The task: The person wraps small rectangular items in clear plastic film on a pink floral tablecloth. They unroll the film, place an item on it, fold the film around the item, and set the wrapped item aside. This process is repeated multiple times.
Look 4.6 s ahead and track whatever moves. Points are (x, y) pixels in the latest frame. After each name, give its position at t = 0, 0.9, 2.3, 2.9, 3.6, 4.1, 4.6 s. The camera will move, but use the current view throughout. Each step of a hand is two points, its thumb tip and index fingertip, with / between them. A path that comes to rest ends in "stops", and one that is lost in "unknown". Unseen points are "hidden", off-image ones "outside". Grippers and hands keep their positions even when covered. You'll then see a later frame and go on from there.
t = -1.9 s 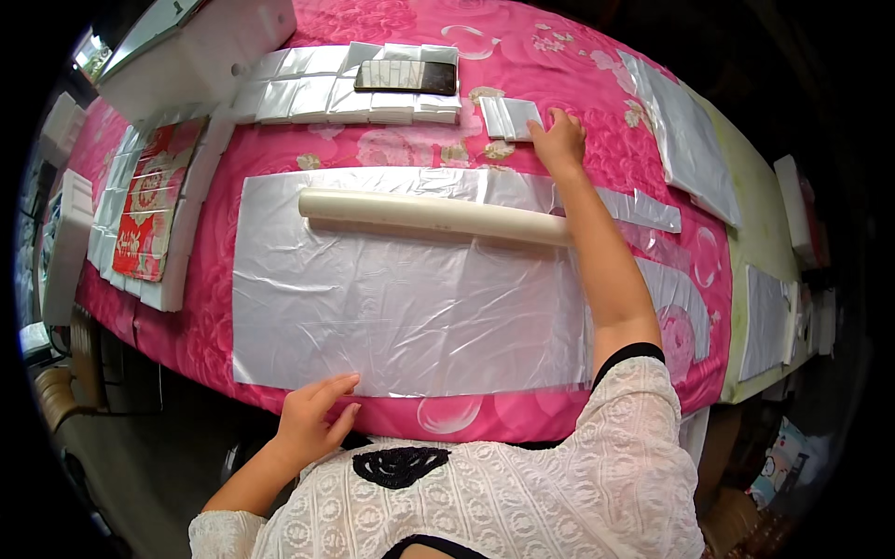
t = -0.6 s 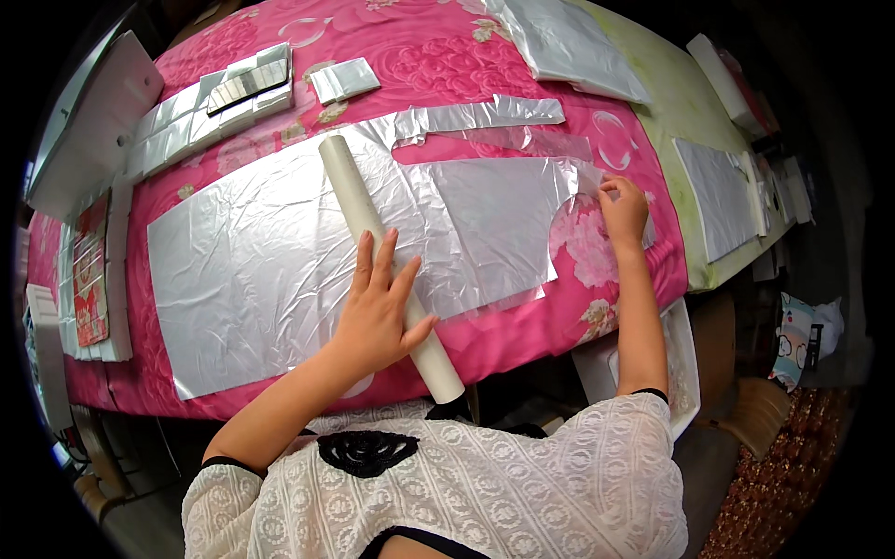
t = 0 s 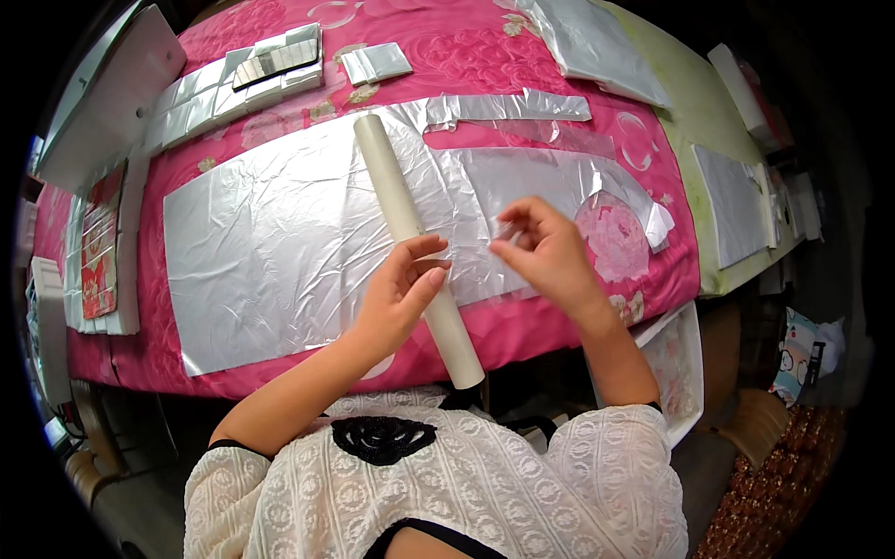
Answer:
white plastic tube: (418, 252) (441, 249) (434, 232) (434, 232) (434, 232) (445, 244) (275, 300)
translucent plastic film sheet: (408, 235) (376, 239) (375, 214) (370, 219) (326, 229) (307, 246) (275, 252)
left hand: (442, 277)/(438, 243) (220, 280)/(223, 280) (420, 257)/(409, 207) (422, 259)/(411, 207) (438, 253)/(421, 203) (393, 272)/(377, 198) (225, 364)/(212, 316)
right hand: (494, 248)/(502, 223) (459, 364)/(482, 356) (453, 91)/(442, 93) (651, 69)/(632, 54) (173, 330)/(167, 289) (462, 250)/(446, 207) (253, 397)/(233, 383)

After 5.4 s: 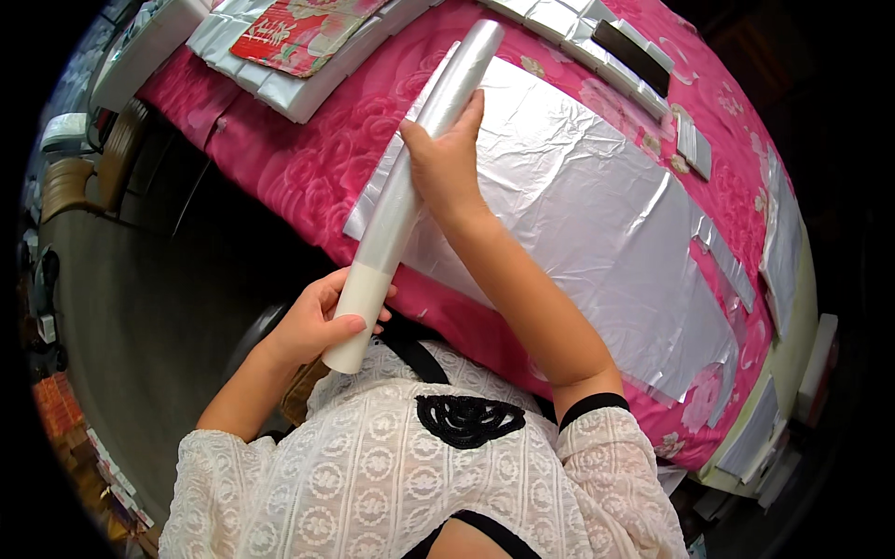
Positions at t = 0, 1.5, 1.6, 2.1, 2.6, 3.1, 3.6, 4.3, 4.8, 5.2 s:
white plastic tube: (400, 200) (460, 286) (460, 286) (434, 325) (536, 281) (550, 279) (620, 253) (607, 201) (630, 177) (630, 177)
translucent plastic film sheet: (427, 143) (512, 261) (513, 261) (623, 252) (568, 248) (587, 247) (568, 250) (560, 257) (565, 267) (566, 275)
left hand: (371, 323)/(386, 274) (411, 342)/(417, 352) (412, 343)/(417, 352) (380, 368)/(385, 362) (502, 298)/(527, 258) (502, 385)/(545, 325) (511, 393)/(550, 333) (497, 371)/(547, 338) (486, 366)/(511, 356) (509, 339)/(559, 296)
right hand: (403, 120)/(450, 87) (597, 196)/(592, 206) (592, 202)/(588, 212) (703, 228)/(698, 232) (647, 194)/(644, 197) (663, 182)/(665, 168) (631, 282)/(645, 253) (618, 224)/(624, 189) (582, 307)/(564, 272) (561, 308)/(557, 285)

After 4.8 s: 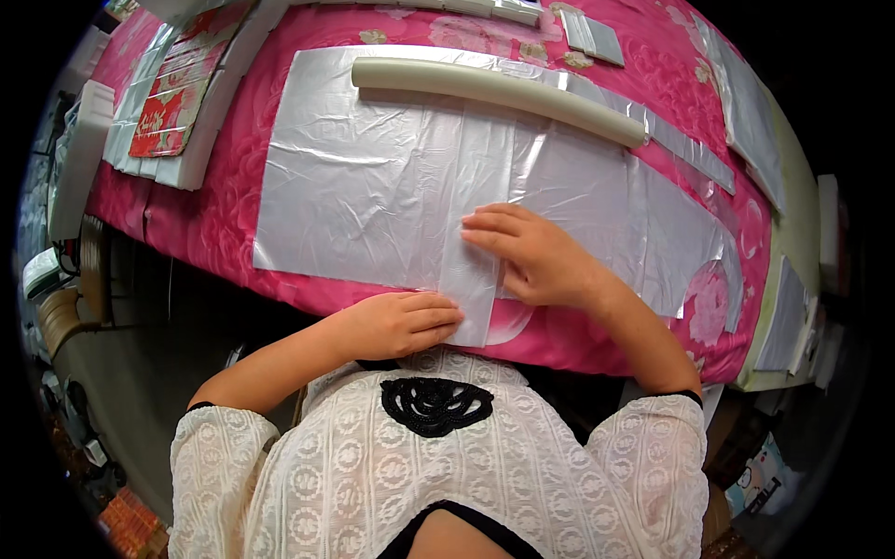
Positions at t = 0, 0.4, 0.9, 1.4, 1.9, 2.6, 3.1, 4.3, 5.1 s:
white plastic tube: (506, 89) (506, 89) (506, 89) (506, 89) (506, 89) (506, 89) (506, 89) (506, 89) (484, 100)
translucent plastic film sheet: (475, 217) (480, 225) (484, 180) (486, 180) (491, 182) (483, 191) (496, 192) (429, 276) (608, 42)
left hand: (432, 345)/(454, 327) (445, 310)/(474, 250) (447, 220)/(441, 157) (483, 268)/(483, 204) (465, 231)/(470, 221) (462, 203)/(444, 159) (516, 242)/(491, 155) (381, 323)/(381, 296) (407, 305)/(420, 268)
right hand: (512, 252)/(471, 223) (493, 261)/(473, 239) (499, 192)/(502, 210) (503, 206)/(506, 165) (519, 204)/(498, 184) (502, 194)/(509, 216) (499, 199)/(510, 215) (455, 259)/(460, 251) (581, 121)/(587, 99)

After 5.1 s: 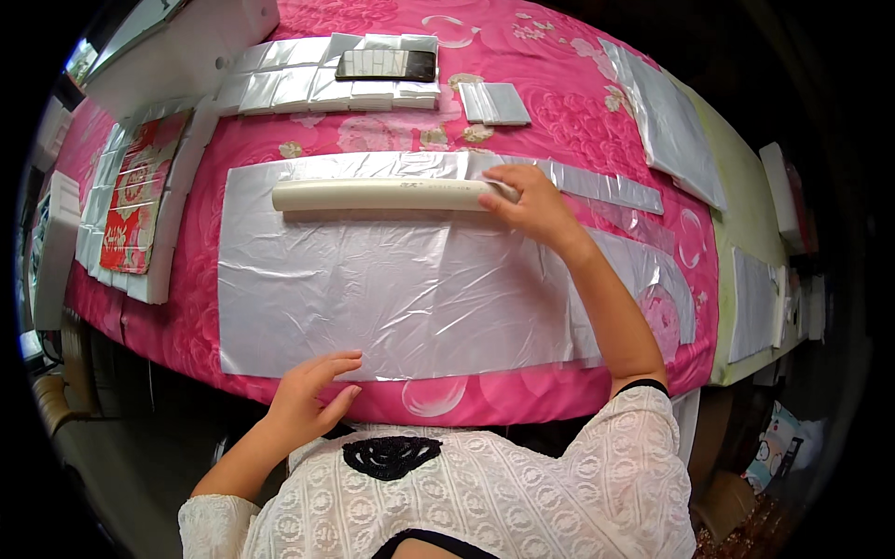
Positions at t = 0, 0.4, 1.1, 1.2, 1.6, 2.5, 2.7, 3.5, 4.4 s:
white plastic tube: (397, 194) (437, 282) (502, 300) (502, 300) (509, 312) (527, 326) (502, 314) (529, 312) (528, 305)
translucent plastic film sheet: (427, 266) (427, 266) (488, 271) (485, 272) (484, 269) (476, 292) (451, 279) (451, 278) (438, 258)
left hand: (356, 394)/(360, 362) (466, 338)/(466, 275) (510, 358)/(517, 296) (510, 358)/(515, 297) (516, 368)/(522, 308) (446, 308)/(445, 317) (325, 282)/(325, 289) (353, 265)/(372, 236) unknown
right hand: (490, 194)/(496, 169) (521, 329)/(527, 284) (675, 281)/(679, 276) (679, 279)/(682, 273) (685, 292)/(688, 294) (488, 410)/(511, 383) (490, 420)/(525, 413) (514, 416)/(533, 415) (522, 181)/(508, 194)

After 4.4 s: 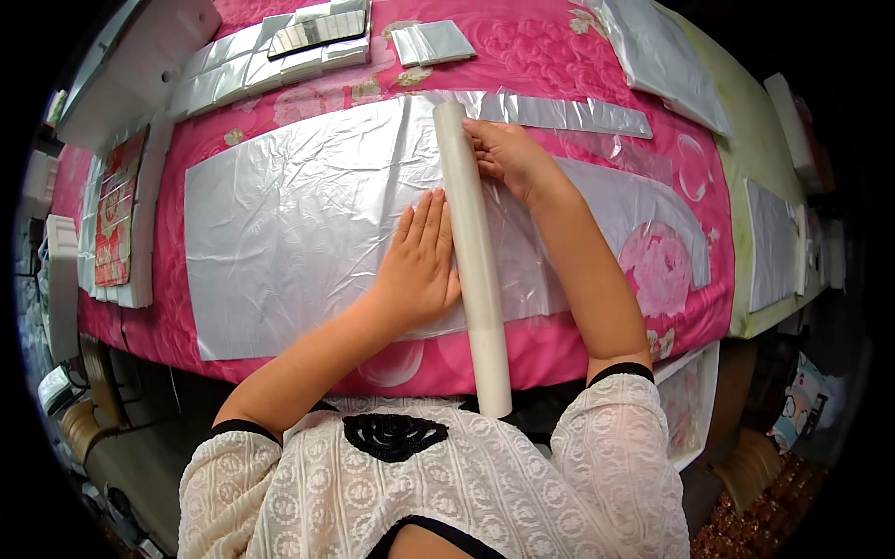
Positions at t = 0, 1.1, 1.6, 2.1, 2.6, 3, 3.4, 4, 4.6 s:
white plastic tube: (474, 257) (474, 257) (474, 257) (478, 265) (276, 319) (218, 322) (199, 333) (260, 314) (304, 343)
translucent plastic film sheet: (394, 217) (387, 219) (347, 223) (341, 232) (279, 257) (216, 264) (190, 273) (265, 248) (317, 302)
right hand: (464, 118)/(455, 136) (585, 25)/outside (185, 333)/(172, 292) (489, 270)/(477, 226) (247, 374)/(241, 349) (225, 313)/(204, 278) (170, 286)/(178, 222) (220, 246)/(249, 218) (374, 144)/(383, 139)

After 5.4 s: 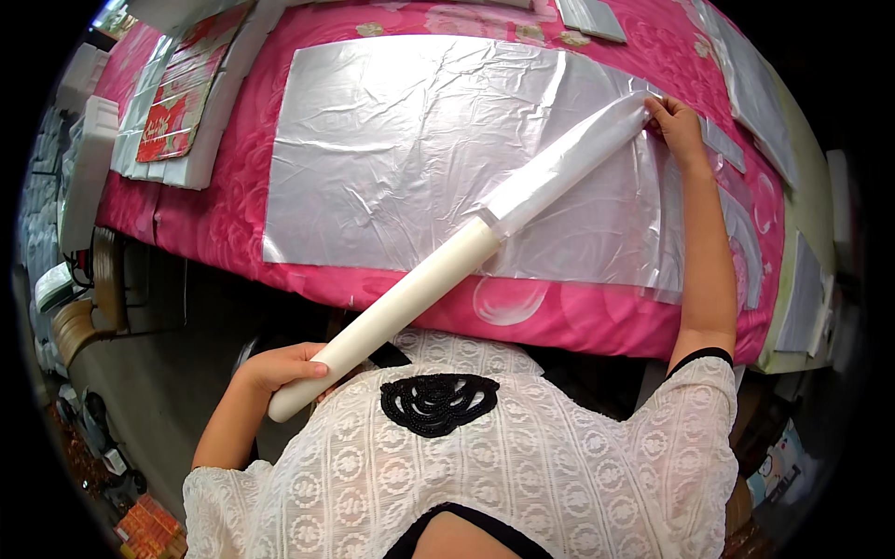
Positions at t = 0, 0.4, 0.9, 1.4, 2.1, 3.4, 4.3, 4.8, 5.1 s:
white plastic tube: (386, 316) (449, 255) (496, 210) (519, 205) (495, 191) (469, 102) stops
translucent plastic film sheet: (565, 162) (516, 176) (505, 172) (491, 174) (494, 162) (496, 215) (493, 174) (498, 195) (491, 231)
left hand: (326, 369)/(353, 370) (397, 292)/(401, 247) (467, 333)/(491, 256) (492, 351)/(501, 271) (487, 331)/(518, 277) (463, 264)/(491, 221) (485, 254)/(492, 207) (474, 268)/(484, 251) (469, 301)/(492, 248)
right hand: (640, 98)/(639, 107) (577, 85)/(578, 91) (556, 75)/(558, 78) (536, 216)/(539, 181) (514, 203)/(497, 168) (524, 242)/(512, 222) (509, 208)/(499, 165) (526, 222)/(508, 205) (521, 257)/(505, 244)

